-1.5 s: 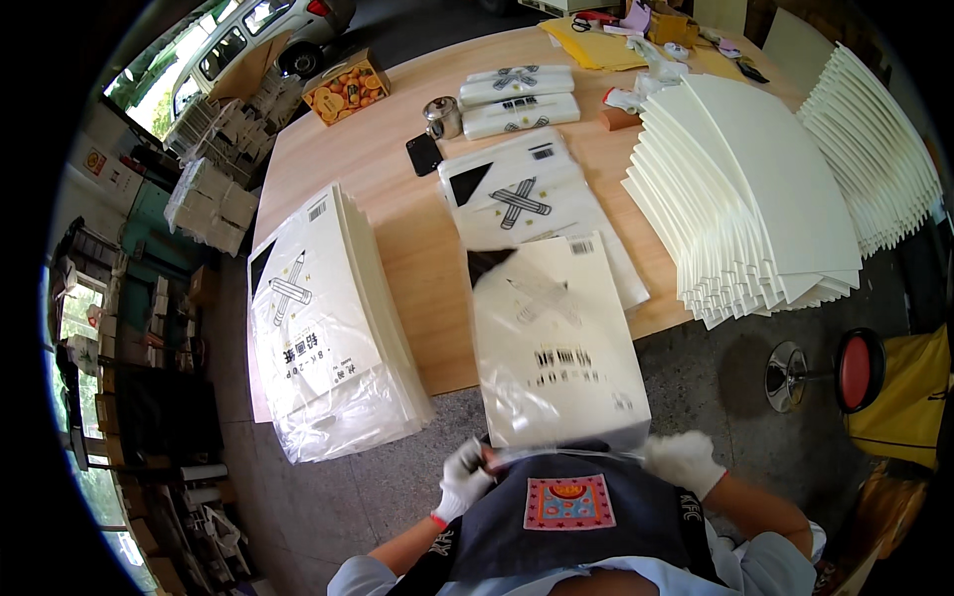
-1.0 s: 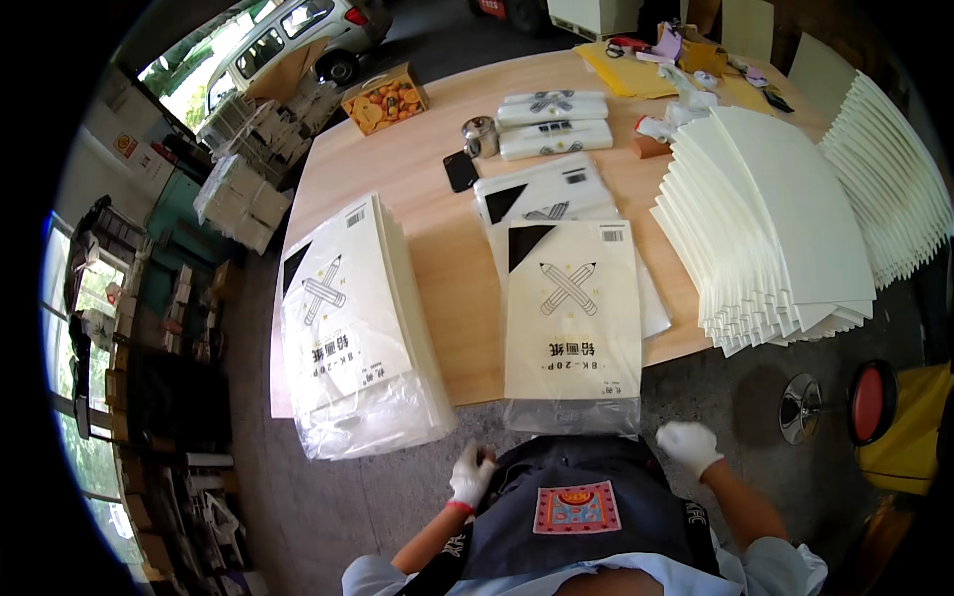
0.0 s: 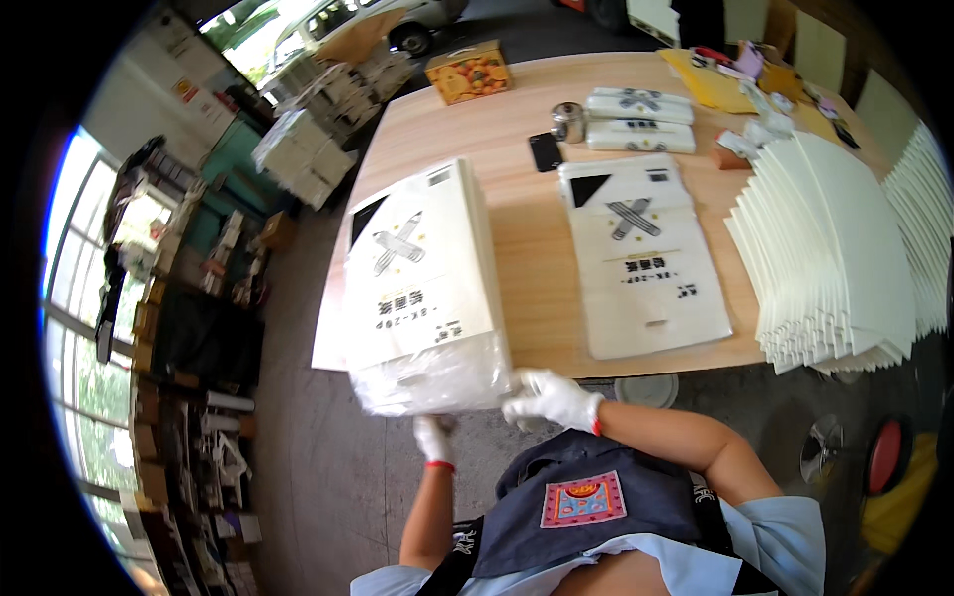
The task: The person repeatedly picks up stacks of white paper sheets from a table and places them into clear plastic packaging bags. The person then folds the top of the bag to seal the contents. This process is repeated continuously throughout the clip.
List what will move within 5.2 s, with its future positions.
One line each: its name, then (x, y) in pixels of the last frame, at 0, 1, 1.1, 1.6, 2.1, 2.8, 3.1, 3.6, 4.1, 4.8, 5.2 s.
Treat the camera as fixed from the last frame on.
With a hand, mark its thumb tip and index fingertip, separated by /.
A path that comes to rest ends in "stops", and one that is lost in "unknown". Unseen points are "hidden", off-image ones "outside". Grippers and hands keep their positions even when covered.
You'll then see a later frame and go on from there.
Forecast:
clear printed plastic bag: (644, 253) (661, 248) (658, 248) (676, 238) (717, 252) (685, 250) (685, 250) (677, 258) (672, 238) (644, 269) (638, 340)
stack of white paper sheets: (856, 231) (856, 231) (856, 231) (856, 231) (854, 241) (780, 312) (760, 320) (704, 337) (673, 317) (636, 334) (637, 341)
left hand: (437, 404)/(448, 408) (647, 262)/(642, 264) (628, 225)/(629, 224) (660, 240)/(667, 226) (755, 280)/(755, 252) (745, 366)/(759, 307) (691, 328)/(688, 273) (685, 252)/(701, 224) (709, 370)/(737, 363) (573, 359)/(567, 357) (582, 453)/(580, 447)
right hand: (514, 397)/(507, 386) (665, 294)/(660, 297) (663, 309)/(666, 314) (629, 289)/(633, 276) (844, 318)/(855, 310) (792, 380)/(808, 340) (766, 392)/(775, 370) (738, 404)/(749, 400) (695, 343)/(693, 326) (701, 361)/(707, 368) (682, 459)/(685, 457)

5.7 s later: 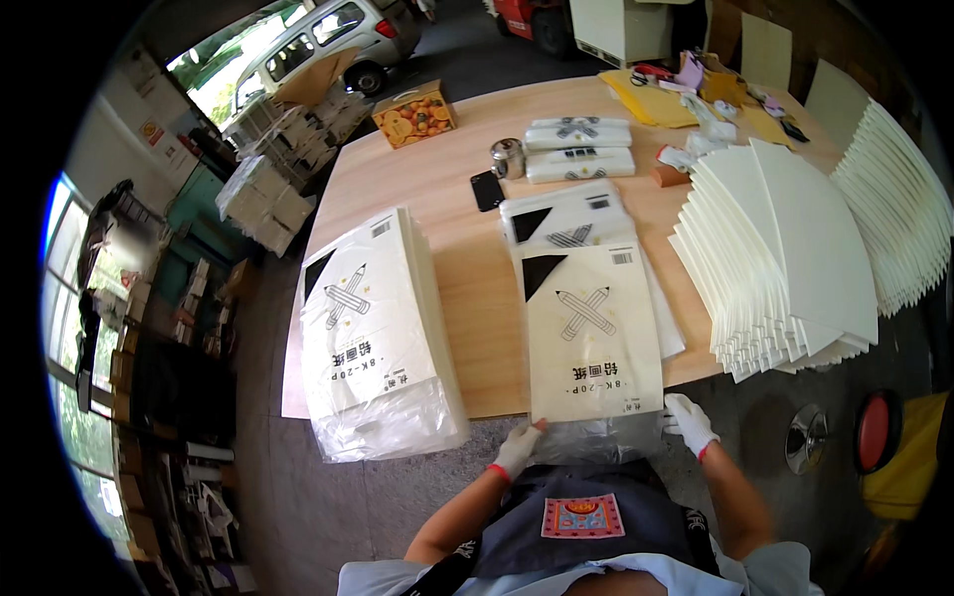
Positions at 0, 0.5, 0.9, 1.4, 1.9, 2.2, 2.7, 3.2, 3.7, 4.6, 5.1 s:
clear printed plastic bag: (592, 337) (341, 305) (366, 320) stops
stack of white paper sheets: (592, 331) (342, 301) (367, 314) stops
clear printed plastic bag: (574, 223) (574, 223) (574, 223) (614, 293) (629, 286) (621, 283) (647, 275) (642, 286) (642, 286) (633, 296) (597, 305)
stack of white paper sheets: (817, 235) (817, 235) (817, 235) (817, 235) (817, 235) (817, 235) (817, 235) (808, 258) (736, 331) (649, 375) (609, 358)
left hand: (536, 421)/(537, 421) (275, 403)/(284, 394) (454, 454)/(456, 451) (603, 342)/(602, 338) (583, 262)/(583, 263) (594, 275)/(597, 267) (617, 310)/(612, 274) (753, 297)/(763, 301) (698, 407)/(699, 333) (618, 409)/(635, 404) (613, 376)/(624, 368)
right hand: (665, 410)/(659, 410) (440, 358)/(447, 369) (505, 439)/(500, 437) (615, 428)/(608, 426) (613, 317)/(608, 328) (618, 332)/(613, 345) (676, 348)/(682, 329) (781, 332)/(795, 331) (742, 402)/(764, 352) (677, 397)/(668, 389) (633, 380)/(643, 360)

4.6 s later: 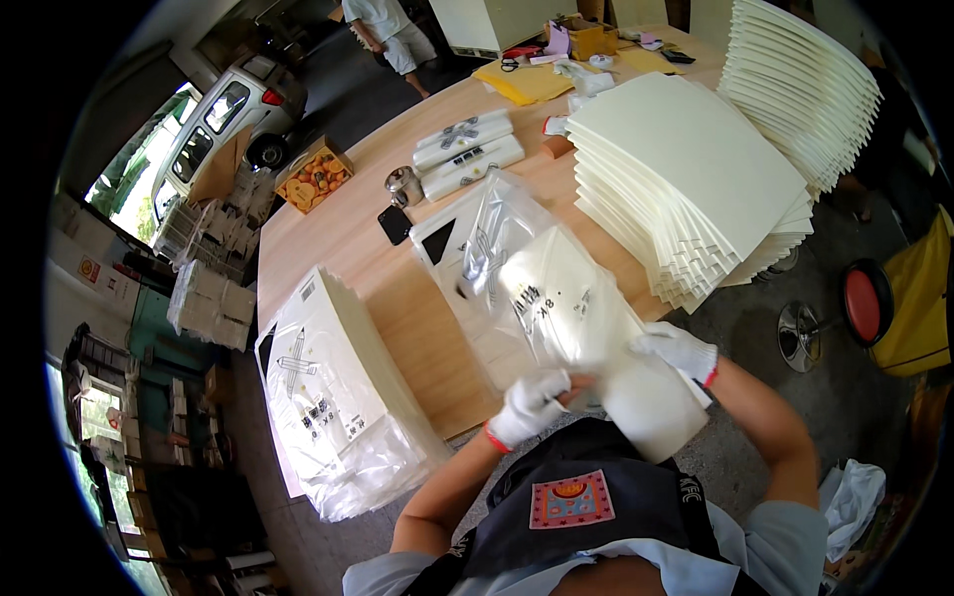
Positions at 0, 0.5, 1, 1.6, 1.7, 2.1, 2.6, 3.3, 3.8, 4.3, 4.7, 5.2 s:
clear printed plastic bag: (529, 276) (510, 296) (537, 336) (538, 331) (545, 333) (539, 330) (487, 328) (315, 385) stops
stack of white paper sheets: (599, 340) (551, 338) (549, 359) (539, 326) (545, 328) (539, 323) (488, 323) (315, 379) stops
clear printed plastic bag: (455, 261) (455, 261) (455, 261) (455, 261) (455, 261) (455, 261) (455, 261) (455, 261) (507, 284) (516, 268) (511, 267) (537, 282)
left hand: (569, 385)/(583, 374) (557, 355)/(565, 343) (504, 426)/(492, 432) (495, 418)/(485, 423) (493, 416)/(484, 422) (484, 444)/(491, 446) (458, 408)/(464, 416) (374, 503)/(388, 495) (549, 337)/(545, 333) (532, 299)/(530, 300) (518, 265)/(521, 254) (516, 300)/(494, 260)
right hand: (631, 351)/(621, 346) (579, 351)/(582, 328) (627, 389)/(615, 349) (633, 430)/(619, 409) (638, 390)/(632, 371) (607, 372)/(600, 371) (568, 393)/(554, 397) (442, 461)/(439, 459) (601, 404)/(596, 401) (550, 302)/(546, 313) (536, 291)/(532, 294) (599, 337)/(595, 312)

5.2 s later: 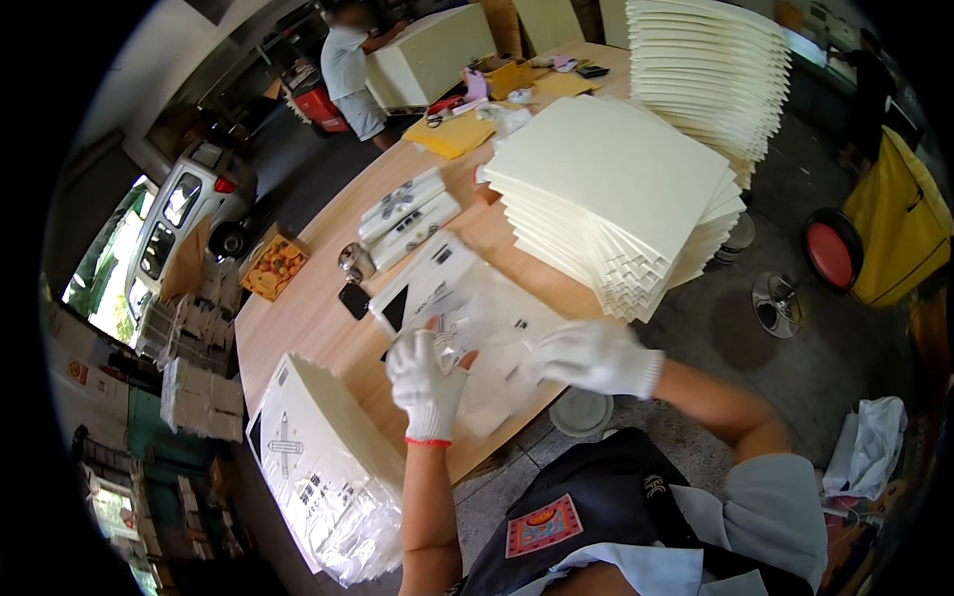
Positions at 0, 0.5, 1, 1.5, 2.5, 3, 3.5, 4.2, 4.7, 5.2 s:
clear printed plastic bag: (477, 335) (451, 336) (451, 336) (451, 336) (471, 323) (448, 363) (502, 400) (500, 381) (293, 475) (305, 472)
stack of white paper sheets: (611, 173) (611, 159) (595, 287) (593, 378) (556, 357) (514, 384) (517, 403) (502, 374) (292, 469) (304, 467)
left hand: (466, 354)/(437, 323) (590, 284)/(601, 277) (564, 369)/(552, 338) (494, 392)/(466, 356) (536, 432)/(549, 413) (530, 403)/(533, 390) (502, 499)/(495, 507) (491, 475)/(496, 478) (296, 559)/(302, 555) (507, 467)/(505, 464)
right hand: (548, 371)/(539, 350) (666, 253)/(666, 233) (641, 330)/(630, 290) (654, 403)/(655, 389) (568, 344)/(559, 349) (549, 397)/(544, 378) (611, 428)/(625, 423) (605, 397)/(600, 396) (367, 477)/(375, 480) (523, 490)/(521, 487)

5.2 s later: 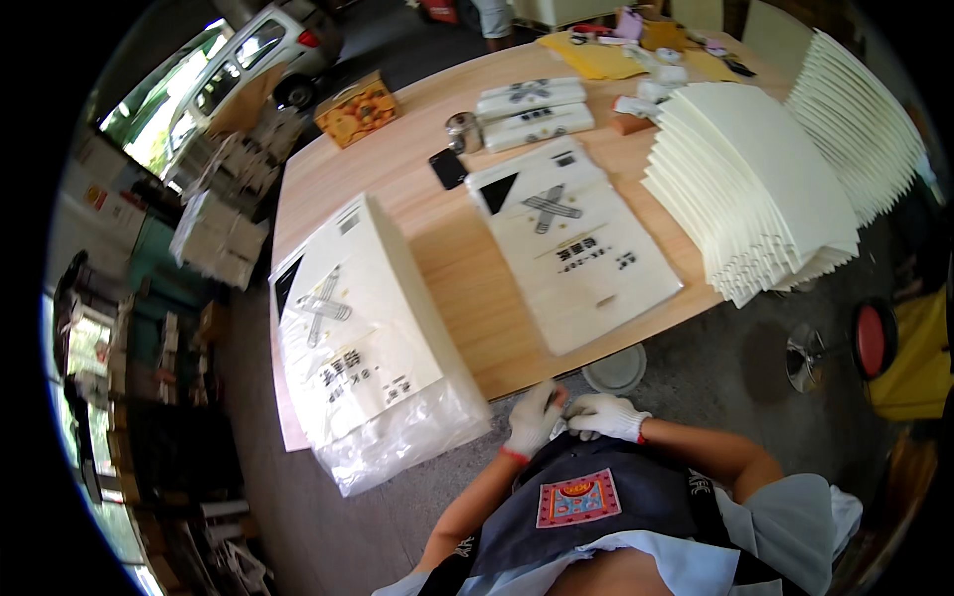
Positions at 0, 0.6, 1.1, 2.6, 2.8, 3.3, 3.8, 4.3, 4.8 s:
clear printed plastic bag: (572, 241) (582, 235) (582, 231) (628, 305) (613, 297) (615, 237) (620, 209) (583, 261) (608, 319)
stack of white paper sheets: (772, 161) (772, 161) (772, 161) (729, 237) (718, 240) (661, 273) (643, 276) (606, 303) (603, 317)
left hand: (558, 395)/(556, 392) (599, 300)/(595, 296) (566, 230)/(569, 219) (667, 249)/(667, 246) (661, 263)/(657, 240) (594, 218)/(594, 192) (674, 303)/(693, 287) (602, 353)/(610, 341) (568, 451)/(561, 450)
right hand: (570, 425)/(566, 421) (631, 338)/(622, 336) (612, 283)/(614, 286) (782, 291)/(794, 257) (769, 297)/(768, 256) (723, 324)/(730, 317) (636, 295)/(639, 280) (657, 302)/(659, 288) (688, 419)/(700, 418)

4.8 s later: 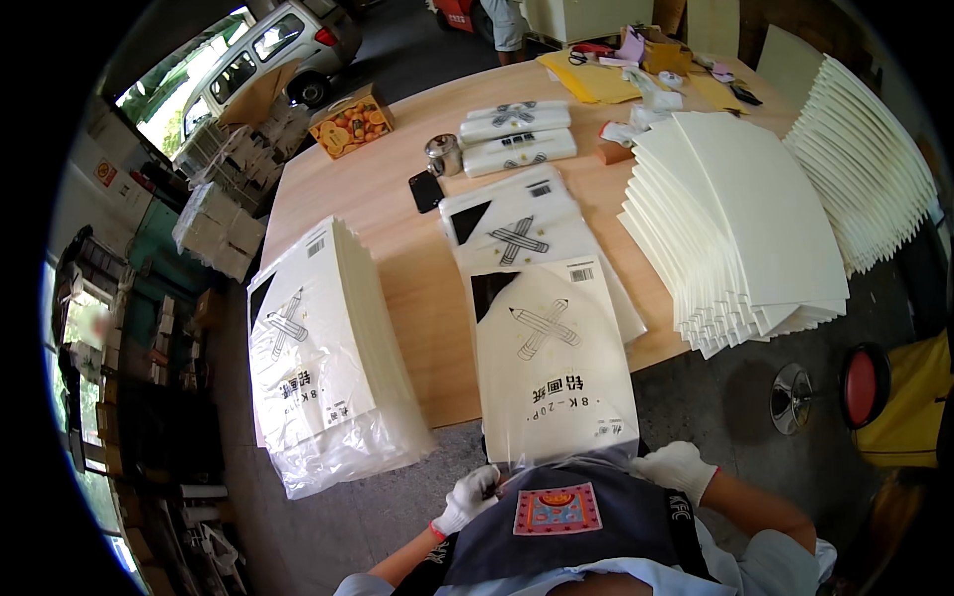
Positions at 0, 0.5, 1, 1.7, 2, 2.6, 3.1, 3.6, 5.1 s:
clear printed plastic bag: (552, 365) (543, 339) (536, 352) (299, 352) (306, 357) stops
stack of white paper sheets: (552, 361) (545, 331) (536, 344) (299, 344) (307, 350) stops
clear printed plastic bag: (525, 235) (525, 235) (525, 235) (525, 235) (525, 235) (542, 279) (555, 281) (585, 306) (557, 302)
stack of white paper sheets: (763, 206) (763, 206) (763, 206) (763, 206) (763, 206) (763, 206) (763, 206) (763, 206) (610, 341)
left hand: (508, 484)/(501, 483) (468, 452)/(464, 449) (478, 409)/(482, 416) (321, 468)/(323, 464) (510, 446)/(509, 437) (557, 317)/(553, 316) (554, 266)/(558, 253) (606, 320)/(613, 314) (543, 286)/(559, 241)
right hand: (636, 469)/(651, 468) (643, 403)/(639, 407) (614, 405)/(598, 406) (376, 386)/(393, 398) (515, 442)/(515, 445) (581, 365)/(577, 366) (591, 330)/(588, 335) (623, 353)/(621, 341) (667, 395)/(683, 388)

